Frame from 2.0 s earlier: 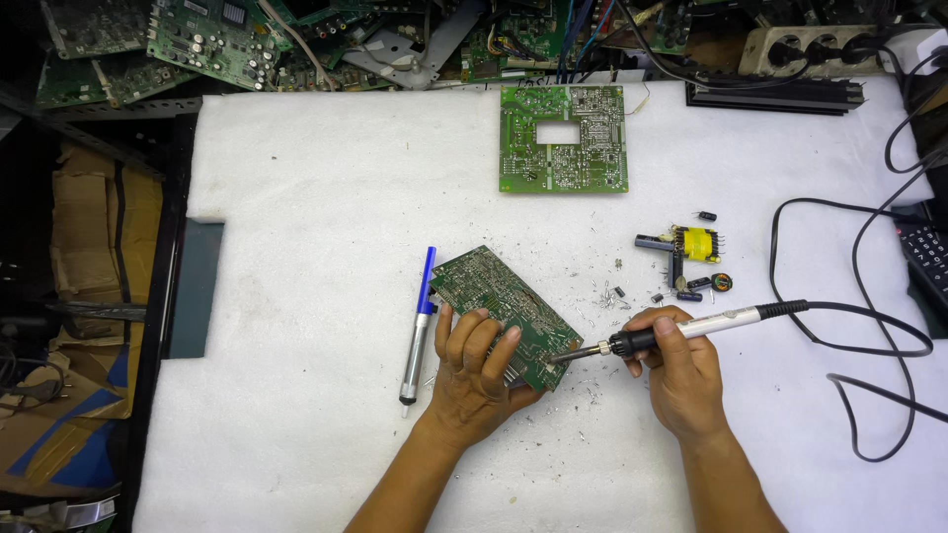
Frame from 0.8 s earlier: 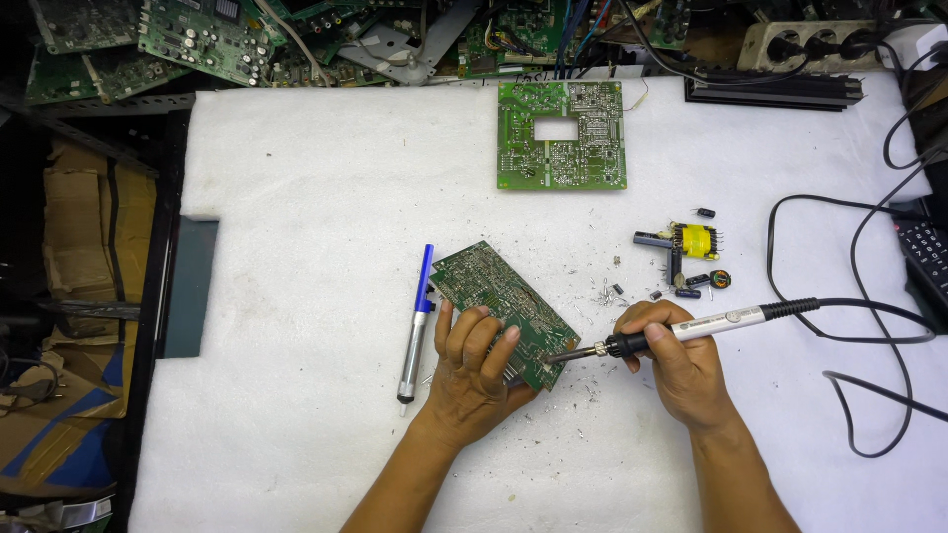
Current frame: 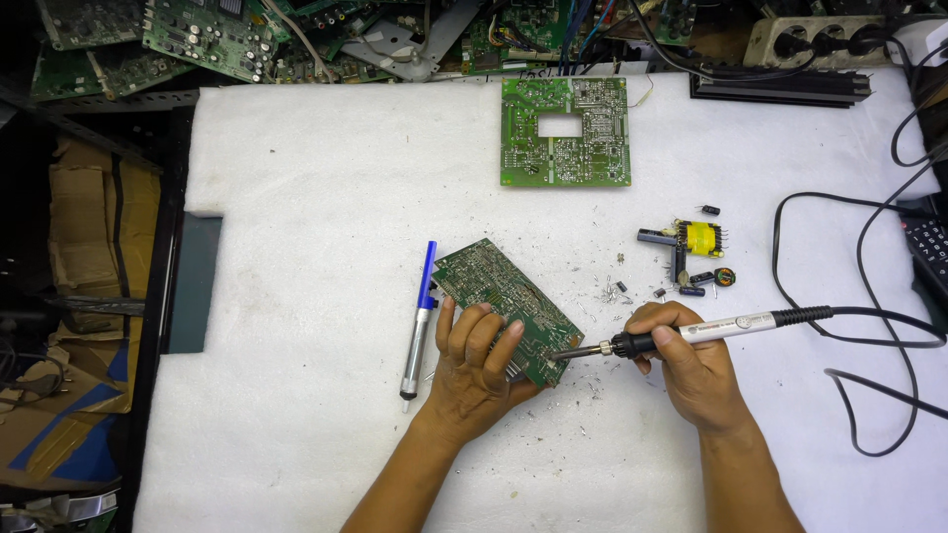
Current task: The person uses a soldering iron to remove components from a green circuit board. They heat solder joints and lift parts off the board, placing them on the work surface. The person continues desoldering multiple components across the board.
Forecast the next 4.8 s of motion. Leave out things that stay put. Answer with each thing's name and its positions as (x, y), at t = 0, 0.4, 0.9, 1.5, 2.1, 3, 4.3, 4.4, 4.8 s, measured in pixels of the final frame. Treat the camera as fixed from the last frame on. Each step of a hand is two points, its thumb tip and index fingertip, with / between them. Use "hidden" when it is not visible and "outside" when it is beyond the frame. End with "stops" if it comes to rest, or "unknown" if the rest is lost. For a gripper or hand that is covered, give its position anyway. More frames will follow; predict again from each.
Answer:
left hand: (557, 373)/(516, 329) (552, 372)/(526, 321) (506, 340)/(540, 318) (507, 335)/(545, 314) (522, 330)/(520, 335) (542, 392)/(524, 345) (550, 382)/(515, 331) (543, 385)/(514, 331) (540, 365)/(519, 326)
right hand: (658, 329)/(636, 332) (661, 323)/(633, 330) (668, 317)/(638, 327) (669, 314)/(640, 323) (667, 315)/(639, 324) (657, 321)/(634, 330) (670, 311)/(643, 327) (666, 312)/(639, 327) (661, 313)/(632, 326)

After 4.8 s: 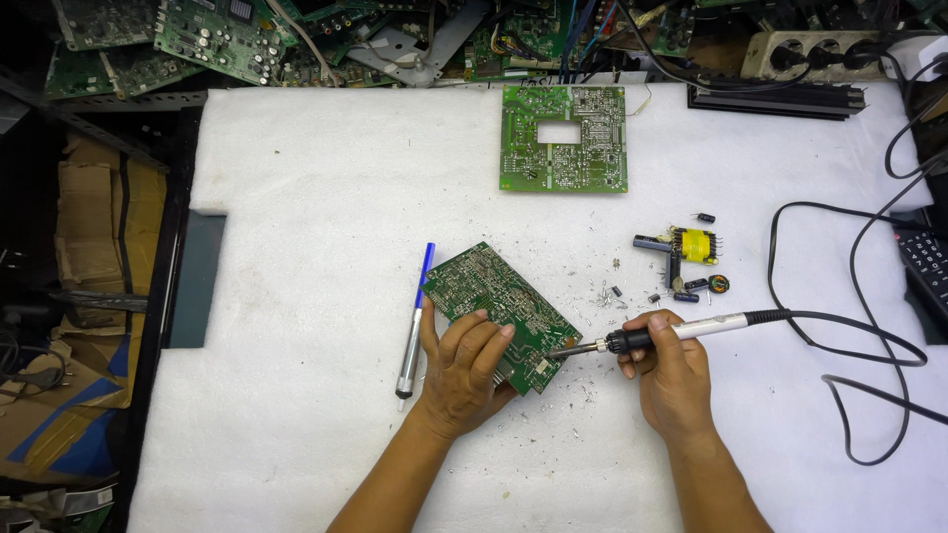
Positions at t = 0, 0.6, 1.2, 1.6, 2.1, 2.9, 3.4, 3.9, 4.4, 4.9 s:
soldering iron: (670, 333) (676, 337) (705, 384) (705, 388) (704, 406) (717, 402) (711, 404) (714, 400) (714, 398) (710, 366)
left hand: (534, 366)/(514, 326) (532, 366)/(515, 325) (545, 365)/(513, 323) (544, 362)/(514, 322) (551, 363)/(519, 320) (548, 360)/(516, 322) (549, 360)/(518, 321) (568, 380)/(521, 319) (566, 375)/(522, 318) (552, 378)/(524, 332)
right hand: (655, 317)/(626, 330) (659, 323)/(632, 335) (671, 367)/(654, 361) (669, 370)/(653, 361) (661, 375)/(646, 372) (687, 376)/(671, 375) (677, 377)/(663, 375) (680, 372)/(667, 373) (681, 373)/(667, 374) (674, 344)/(657, 355)

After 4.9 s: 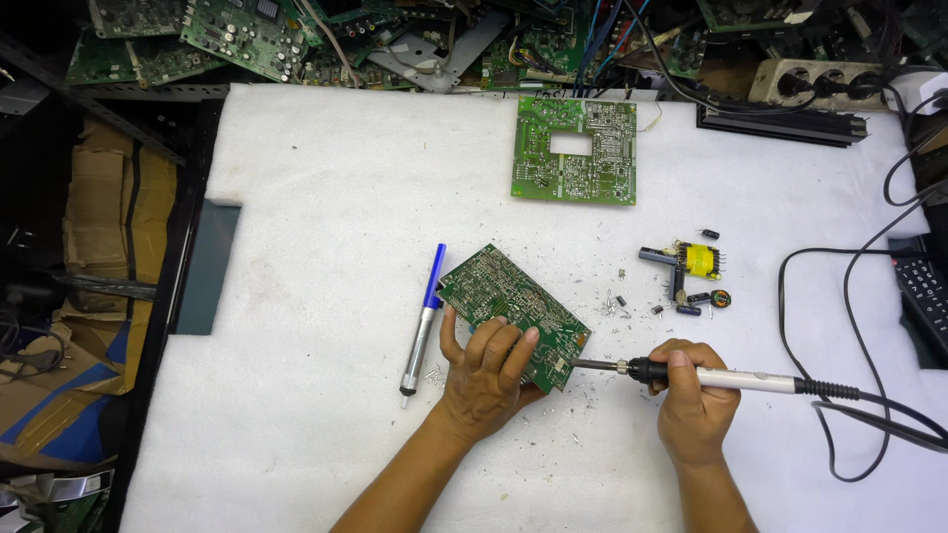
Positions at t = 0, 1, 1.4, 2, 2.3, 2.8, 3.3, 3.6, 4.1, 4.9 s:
dark green circuit board with heatsink: (512, 314) (513, 313) (513, 312) (514, 312) (513, 312) (511, 310) (515, 310) (517, 303) (538, 291) (544, 293)
soldering iron: (711, 378) (710, 381) (709, 381) (709, 380) (706, 373) (700, 358) (704, 358) (697, 348) (764, 227) (762, 182)
left hand: (556, 382)/(531, 335) (556, 379)/(530, 336) (556, 382)/(530, 337) (553, 380)/(531, 336) (553, 374)/(529, 338) (552, 374)/(523, 329) (556, 375)/(524, 328) (502, 311)/(532, 298) (532, 303)/(549, 257) (571, 291)/(583, 243)
right hand: (676, 355)/(659, 365) (682, 360)/(660, 366) (682, 359)/(662, 365) (681, 359)/(659, 366) (672, 358)/(654, 367) (685, 339)/(661, 353) (693, 335)/(663, 346) (678, 334)/(677, 313) (769, 209)/(744, 216) (687, 219)/(680, 217)

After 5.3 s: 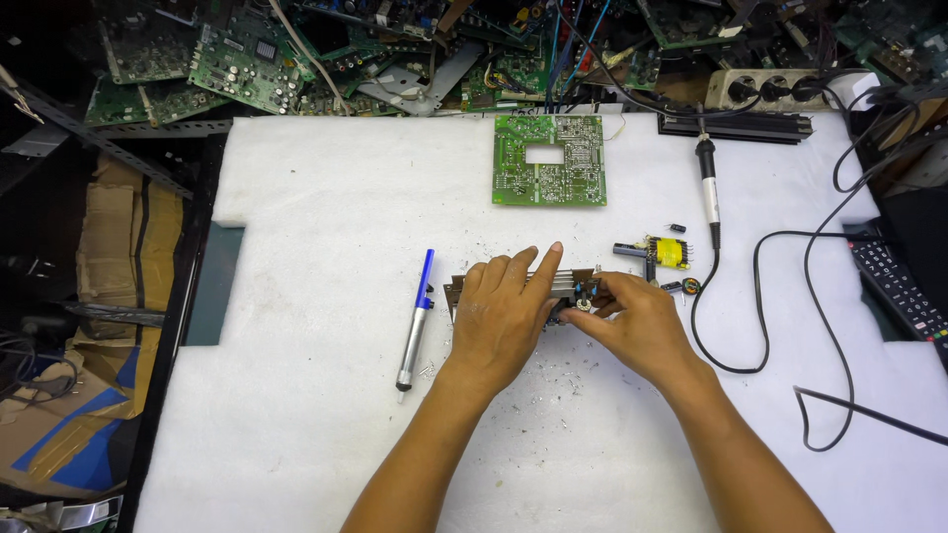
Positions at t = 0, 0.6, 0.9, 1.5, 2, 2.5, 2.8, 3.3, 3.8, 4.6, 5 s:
dark green circuit board with heatsink: (523, 295) (521, 303) (522, 296) (522, 299) (523, 304) (523, 314) (524, 315) (521, 309) (524, 310) (531, 331) (529, 334)
left hand: (549, 295)/(558, 246) (545, 306)/(560, 254) (545, 295)/(561, 241) (547, 293)/(564, 249) (542, 297)/(568, 257) (538, 305)/(573, 272) (529, 305)/(576, 273) (545, 302)/(569, 262) (545, 301)/(570, 264) (571, 354)/(561, 322) (565, 375)/(563, 355)
right hand: (569, 317)/(589, 283) (580, 329)/(602, 279) (569, 317)/(597, 306) (576, 314)/(592, 311) (579, 322)/(591, 317) (598, 322)/(606, 299) (585, 330)/(587, 316) (582, 331)/(595, 292) (582, 333)/(594, 305) (608, 333)/(593, 321) (609, 348)/(599, 322)

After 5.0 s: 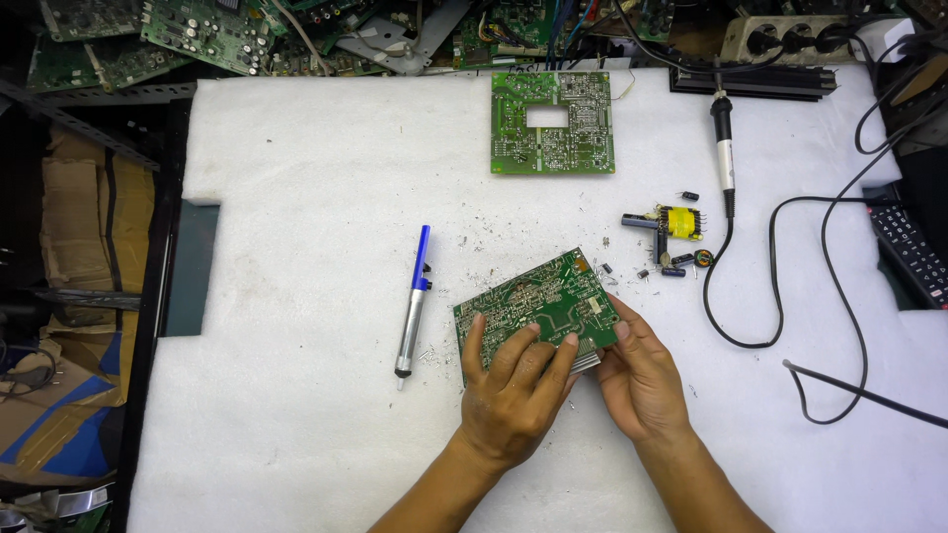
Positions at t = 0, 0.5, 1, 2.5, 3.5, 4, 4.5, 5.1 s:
dark green circuit board with heatsink: (535, 314) (535, 320) (536, 294) (534, 270) (538, 293) (538, 291) (535, 283) (522, 250)
left hand: (578, 360)/(575, 340) (574, 348)/(574, 332) (575, 314)/(567, 282) (567, 279)/(563, 247) (573, 310)/(572, 274) (573, 306)/(568, 271) (572, 294)/(565, 260) (560, 255)/(550, 224)
right hand: (618, 326)/(606, 297) (622, 316)/(606, 311) (603, 299)/(601, 296) (587, 286)/(600, 230) (599, 297)/(609, 284) (597, 291)/(605, 285) (594, 288)/(602, 272) (586, 271)/(597, 252)

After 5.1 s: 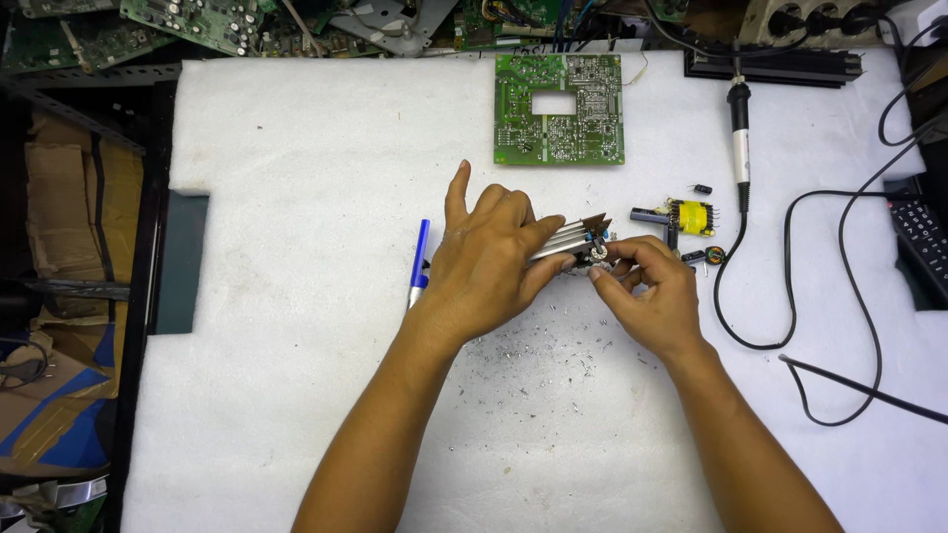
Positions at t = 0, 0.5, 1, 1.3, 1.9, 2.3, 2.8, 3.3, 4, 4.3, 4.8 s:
dark green circuit board with heatsink: (527, 249) (537, 269) (540, 275) (540, 286) (541, 284) (534, 273) (525, 270) (528, 278) (509, 309) (507, 310) (501, 308)
soldering iron: (741, 127) (741, 127) (741, 127) (741, 127) (741, 127) (741, 127) (743, 129) (761, 159) (734, 298) (680, 311) (674, 316)
left hand: (568, 257)/(559, 223) (575, 282)/(568, 247) (575, 291)/(572, 254) (580, 301)/(576, 264) (579, 299)/(577, 268) (535, 307)/(560, 295) (530, 327)/(490, 332) (568, 345)/(566, 309) (534, 387)/(521, 322) (526, 385)/(538, 346) (522, 387)/(540, 348)
right hand: (594, 270)/(605, 250) (600, 276)/(610, 240) (604, 284)/(620, 258) (606, 290)/(613, 280) (621, 287)/(627, 272) (765, 156)/(748, 158) (756, 135)/(742, 116) (771, 165)/(755, 153) (742, 296)/(718, 264) (667, 301)/(667, 288) (670, 298)/(654, 300)

